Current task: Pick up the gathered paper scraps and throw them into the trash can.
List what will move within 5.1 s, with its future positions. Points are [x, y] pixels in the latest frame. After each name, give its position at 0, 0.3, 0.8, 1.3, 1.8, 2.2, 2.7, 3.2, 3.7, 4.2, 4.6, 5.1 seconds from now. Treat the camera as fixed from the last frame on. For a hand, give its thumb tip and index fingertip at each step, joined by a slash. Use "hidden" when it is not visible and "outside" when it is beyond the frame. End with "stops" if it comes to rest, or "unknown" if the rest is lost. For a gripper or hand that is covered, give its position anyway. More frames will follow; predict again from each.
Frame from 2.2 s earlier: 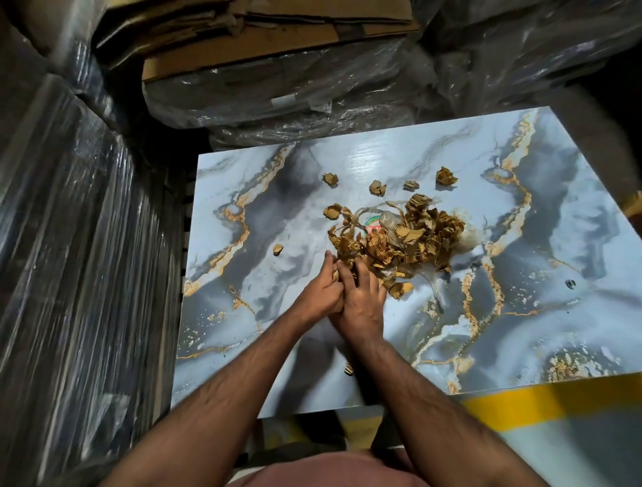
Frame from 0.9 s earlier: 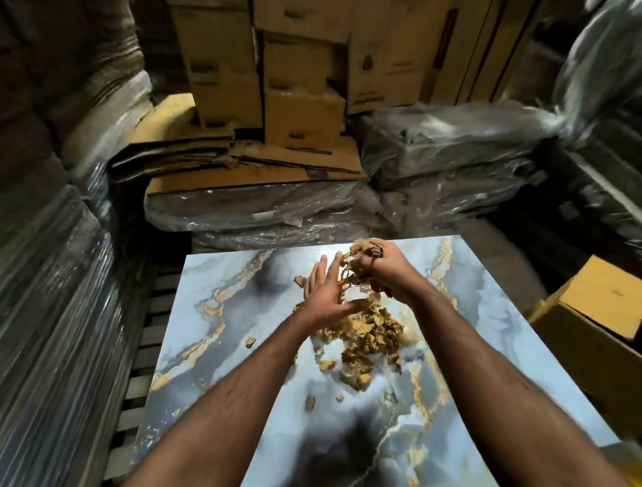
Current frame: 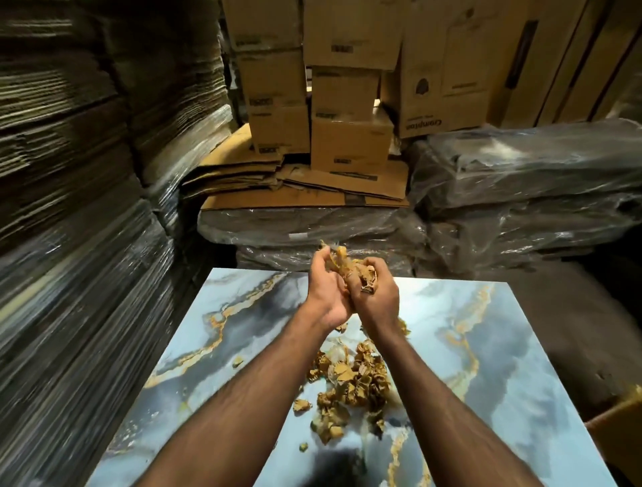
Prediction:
bunch of brown paper scraps and strips: [351, 269] [339, 275] [339, 269] [331, 249] [342, 257] [341, 261] [340, 262] [215, 330] [52, 479] outside outside outside
left hand: [331, 248]/[368, 267] [319, 261]/[354, 269] [332, 277]/[342, 269] [293, 237]/[320, 253] [296, 235]/[325, 260] [322, 257]/[345, 258] [337, 264]/[350, 269] [204, 338]/[227, 334] outside outside outside outside
right hand: [349, 269]/[358, 266] [354, 278]/[341, 281] [328, 274]/[337, 243] [291, 243]/[295, 256] [342, 233]/[333, 242] [346, 233]/[337, 242] [336, 263]/[329, 277] [212, 328]/[217, 349] outside outside outside outside

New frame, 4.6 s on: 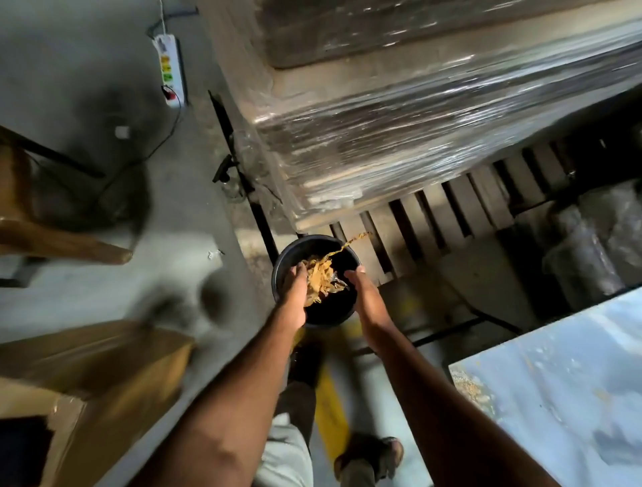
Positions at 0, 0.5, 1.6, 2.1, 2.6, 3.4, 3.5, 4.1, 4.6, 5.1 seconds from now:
bunch of brown paper scraps and strips: [322, 278] [309, 266] [309, 266] [309, 266] [309, 266] [309, 266] [309, 266] [309, 266] [309, 266] hidden
left hand: [306, 259]/[314, 271] [364, 282]/[377, 287] outside outside outside outside outside outside outside unknown
right hand: [353, 270]/[338, 273] [444, 297]/[407, 294] outside outside outside outside outside outside outside unknown

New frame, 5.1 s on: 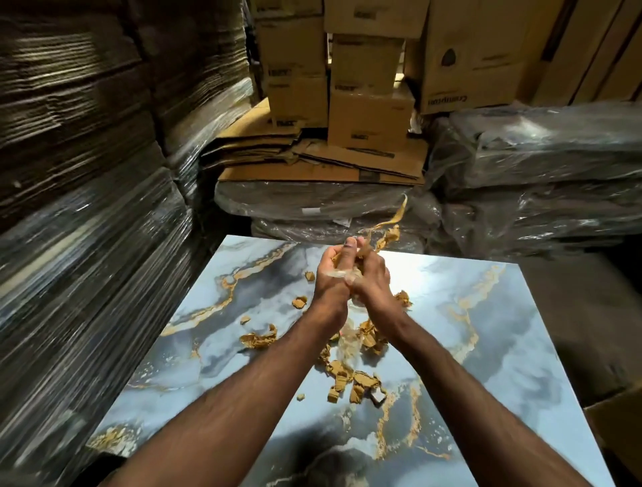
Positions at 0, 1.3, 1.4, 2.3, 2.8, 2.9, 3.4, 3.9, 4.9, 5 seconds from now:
bunch of brown paper scraps with clear tape: [353, 263] [352, 247] [352, 245] [327, 235] [183, 255] [121, 267] outside outside outside outside
left hand: [355, 242]/[361, 249] [347, 207]/[375, 225] [348, 206]/[370, 222] [325, 216]/[343, 220] [149, 228]/[203, 227] [94, 248]/[153, 241] outside outside outside outside
right hand: [346, 273]/[357, 234] [341, 239]/[339, 226] [344, 234]/[345, 219] [349, 207]/[357, 187] [164, 247]/[172, 238] [110, 259]/[118, 255] outside outside [25, 462]/[26, 483] [21, 463]/[27, 485]

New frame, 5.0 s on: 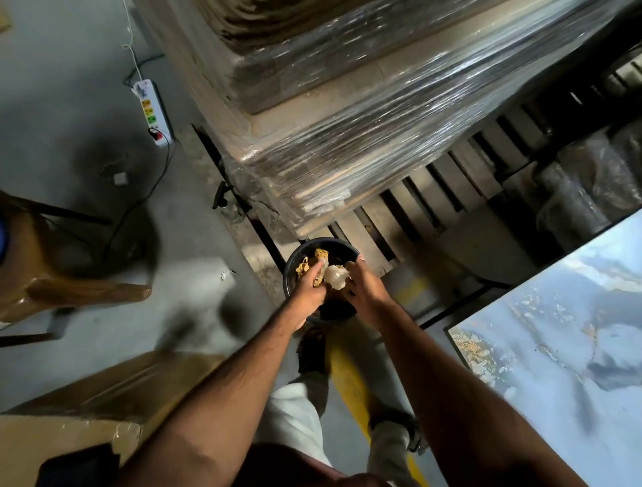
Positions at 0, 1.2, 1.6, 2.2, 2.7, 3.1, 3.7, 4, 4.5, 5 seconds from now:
bunch of brown paper scraps with clear tape: [331, 274] hidden hidden [370, 317] [370, 317] [370, 317] [370, 317] [370, 317] [370, 317] hidden
left hand: [327, 289]/[323, 260] outside outside outside outside outside outside outside outside outside
right hand: [355, 257]/[338, 267] outside outside outside outside outside outside outside outside outside

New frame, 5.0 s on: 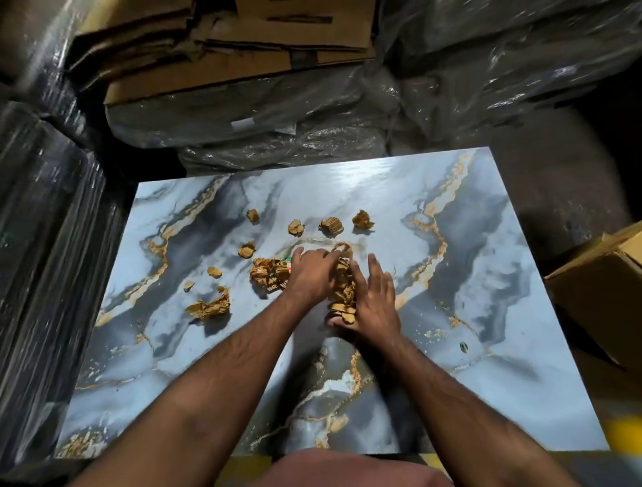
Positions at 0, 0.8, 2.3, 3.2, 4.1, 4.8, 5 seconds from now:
bunch of torn brown cardboard scraps: [344, 290] [342, 294] [208, 211] hidden hidden hidden [124, 458]
left hand: [337, 275]/[341, 248] [313, 277]/[325, 254] [159, 197]/[205, 195] [141, 304]/[132, 306] outside [29, 480]/[59, 474] [56, 480]/[61, 478]
right hand: [323, 323]/[357, 259] [339, 306]/[340, 282] [171, 197]/[170, 231] [82, 345]/[82, 305] outside [35, 462]/[82, 468] [40, 463]/[59, 472]

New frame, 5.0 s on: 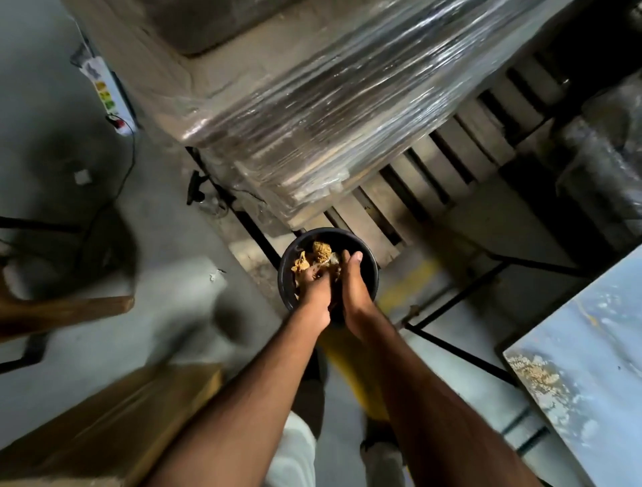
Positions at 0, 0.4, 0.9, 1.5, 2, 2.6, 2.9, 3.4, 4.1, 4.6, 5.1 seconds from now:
left hand: [333, 269]/[325, 264] [327, 268]/[312, 257] [502, 366]/[517, 335] outside outside outside outside outside outside outside outside
right hand: [353, 252]/[333, 260] [379, 258]/[349, 263] outside/[581, 352] outside outside outside outside outside outside outside outside

